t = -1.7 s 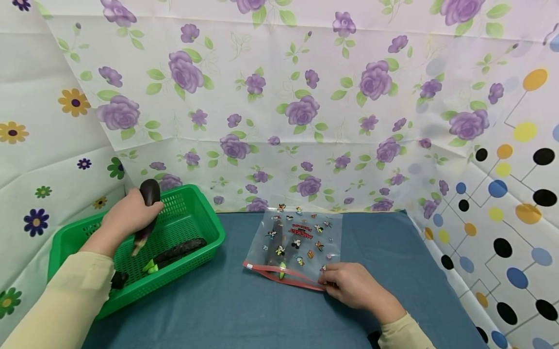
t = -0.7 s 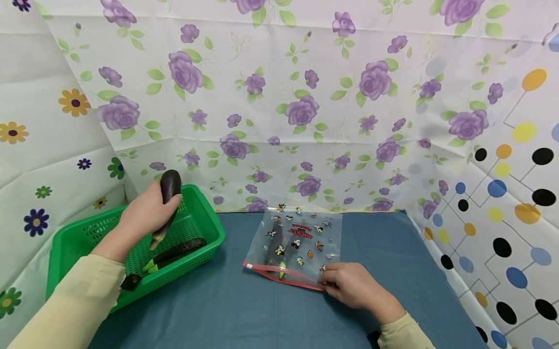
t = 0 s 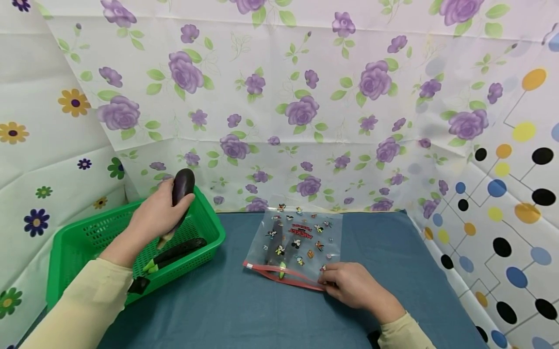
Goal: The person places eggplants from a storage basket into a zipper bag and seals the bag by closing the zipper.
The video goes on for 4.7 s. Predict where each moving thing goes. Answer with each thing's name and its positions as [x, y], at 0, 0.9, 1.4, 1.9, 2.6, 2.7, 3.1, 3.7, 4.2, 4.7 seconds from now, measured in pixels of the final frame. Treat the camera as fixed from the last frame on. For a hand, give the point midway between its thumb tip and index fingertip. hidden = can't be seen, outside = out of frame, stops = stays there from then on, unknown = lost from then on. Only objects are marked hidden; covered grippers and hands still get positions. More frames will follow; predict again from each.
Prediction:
plump glossy purple eggplant: [178, 206] [194, 212] [205, 216] [212, 220] [225, 228] [226, 230] [233, 234] [241, 245] [248, 251] [255, 260]
left hand: [184, 185] [201, 192] [211, 196] [219, 200] [232, 209] [234, 210] [240, 215] [250, 227] [256, 236] [264, 248]

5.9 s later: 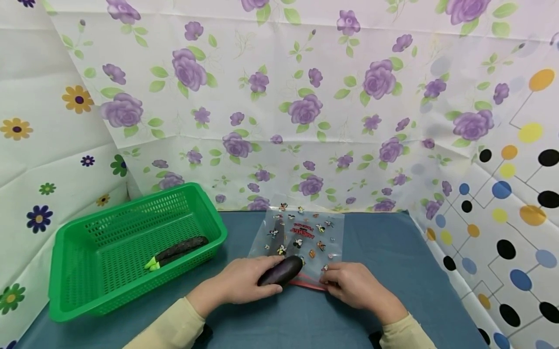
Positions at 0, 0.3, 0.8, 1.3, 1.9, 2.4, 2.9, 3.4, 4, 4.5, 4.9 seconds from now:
plump glossy purple eggplant: [269, 278] [270, 283] [272, 288] [272, 291] [275, 288] [275, 287] [275, 286] [276, 285] [278, 284] [280, 282] [282, 279]
left hand: [281, 270] [282, 276] [285, 283] [284, 287] [283, 283] [281, 284] [276, 284] [272, 286] [276, 283] [280, 279] [276, 282]

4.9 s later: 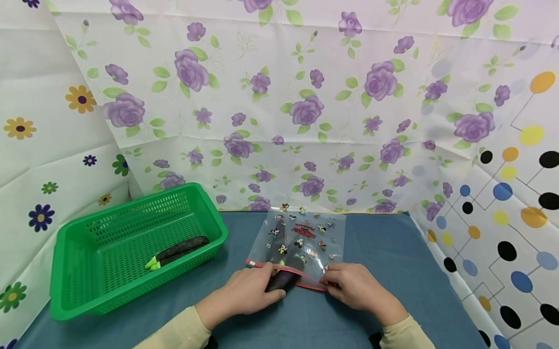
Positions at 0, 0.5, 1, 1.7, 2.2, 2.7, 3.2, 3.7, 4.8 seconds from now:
plump glossy purple eggplant: [283, 279] [283, 278] [284, 277] [286, 275] [288, 272] [289, 270] [290, 269] [292, 267] [296, 259]
left hand: [277, 282] [273, 284] [270, 285] [272, 289] [275, 283] [272, 286] [270, 292] stops

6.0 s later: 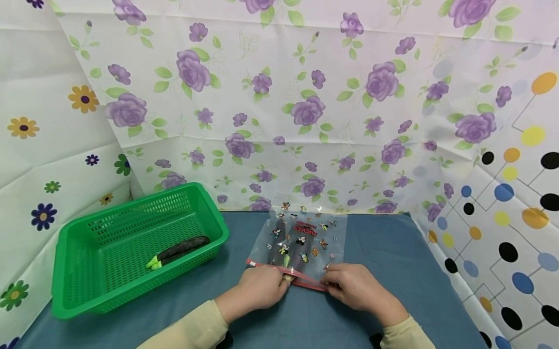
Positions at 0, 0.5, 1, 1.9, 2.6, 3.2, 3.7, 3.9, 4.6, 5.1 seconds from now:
left hand: [280, 284] [280, 284] [281, 284] [281, 282] [279, 280] [274, 277] [273, 262] [268, 252] [248, 230] [232, 220]

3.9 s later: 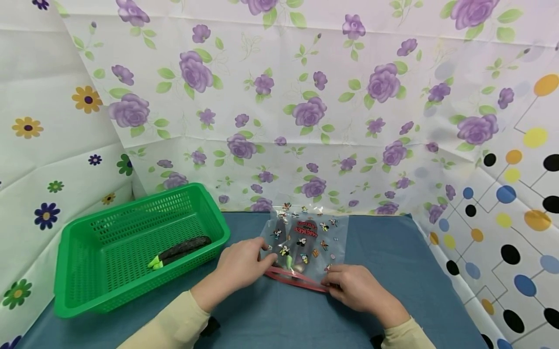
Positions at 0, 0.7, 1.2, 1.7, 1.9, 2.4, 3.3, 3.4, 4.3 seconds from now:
left hand: [270, 252] [249, 230] [234, 220] [223, 217] [220, 217] [212, 218] [209, 220] [207, 221] [203, 232]

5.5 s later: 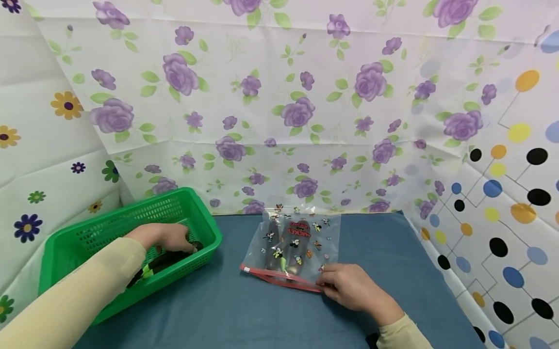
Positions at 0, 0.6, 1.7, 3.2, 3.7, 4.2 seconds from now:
slim dark eggplant with bright green stem: [174, 255] [175, 256] [174, 256] [178, 238] [181, 238] [187, 233]
left hand: [190, 247] [188, 249] [183, 248] [193, 229] [195, 227] [202, 223]

